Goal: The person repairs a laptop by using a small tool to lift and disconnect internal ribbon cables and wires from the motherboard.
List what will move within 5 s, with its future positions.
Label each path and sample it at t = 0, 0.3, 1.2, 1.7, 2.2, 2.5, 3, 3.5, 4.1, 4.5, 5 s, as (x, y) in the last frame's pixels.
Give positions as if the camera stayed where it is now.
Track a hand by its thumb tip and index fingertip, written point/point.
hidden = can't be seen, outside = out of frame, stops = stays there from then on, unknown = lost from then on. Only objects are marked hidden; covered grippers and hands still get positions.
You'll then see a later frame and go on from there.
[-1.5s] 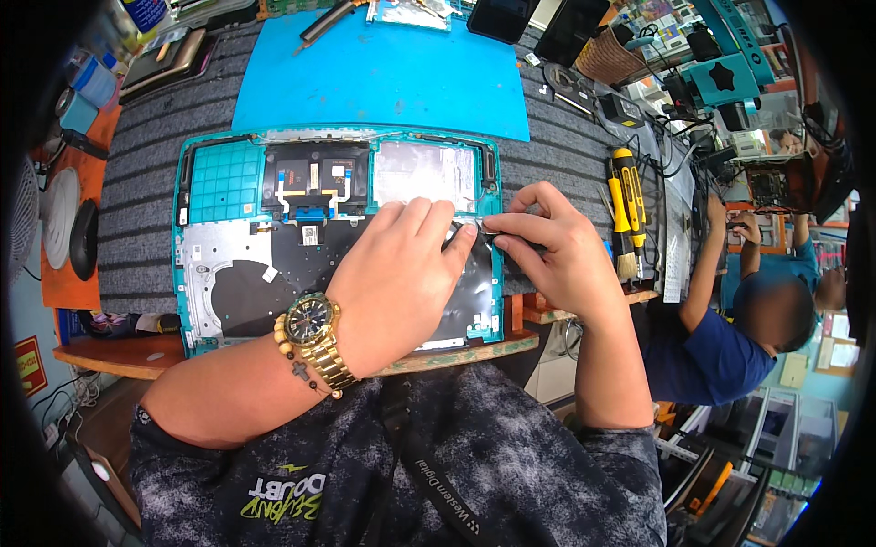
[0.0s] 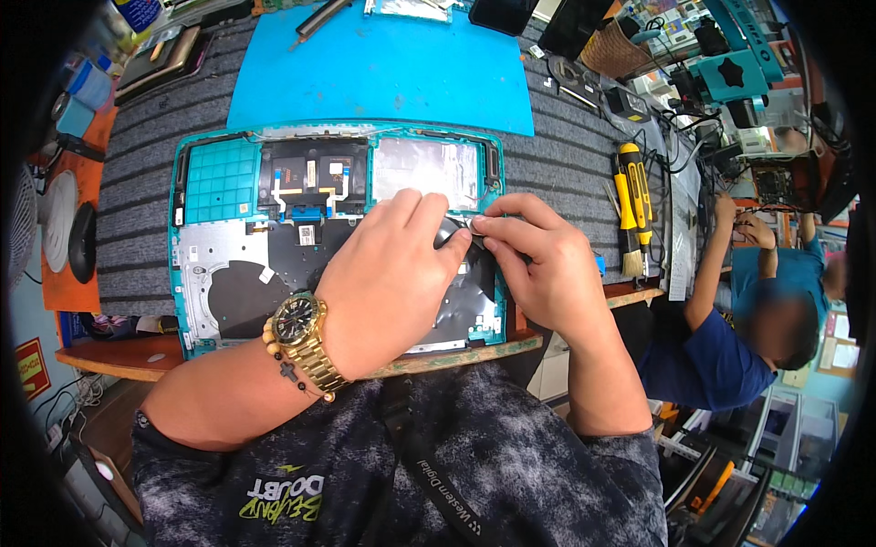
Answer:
left hand: (430, 272)/(458, 235) (430, 271)/(455, 236) (429, 270)/(457, 238) (430, 270)/(457, 239) (428, 274)/(456, 242) (429, 277)/(454, 245) (438, 271)/(451, 247) (452, 262)/(447, 247) (429, 275)/(454, 244) (433, 273)/(445, 240) (435, 270)/(447, 226)

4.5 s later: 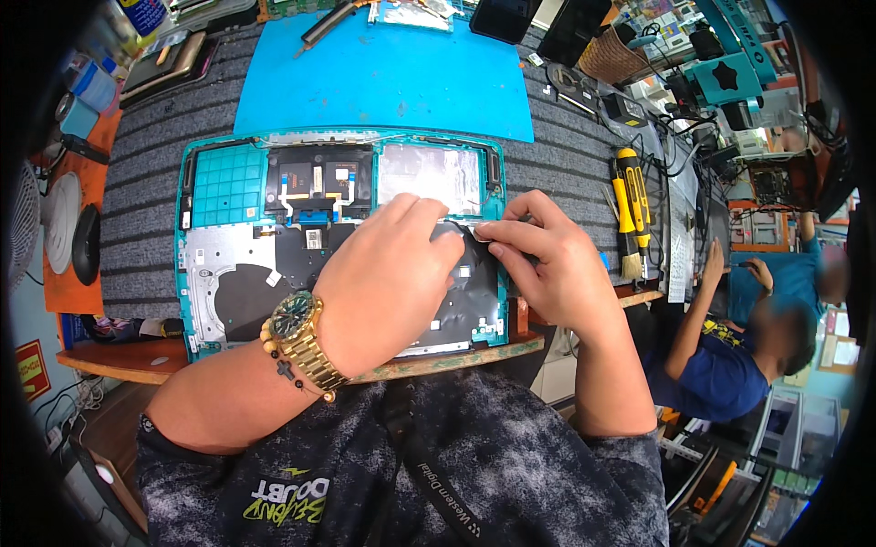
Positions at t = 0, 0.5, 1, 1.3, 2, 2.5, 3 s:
left hand: (436, 277)/(448, 244) (438, 274)/(450, 231) (425, 278)/(452, 231) (416, 273)/(436, 232) stops
right hand: (496, 250)/(484, 233) (498, 253)/(485, 236) (484, 242)/(474, 228) (480, 247)/(470, 232) stops

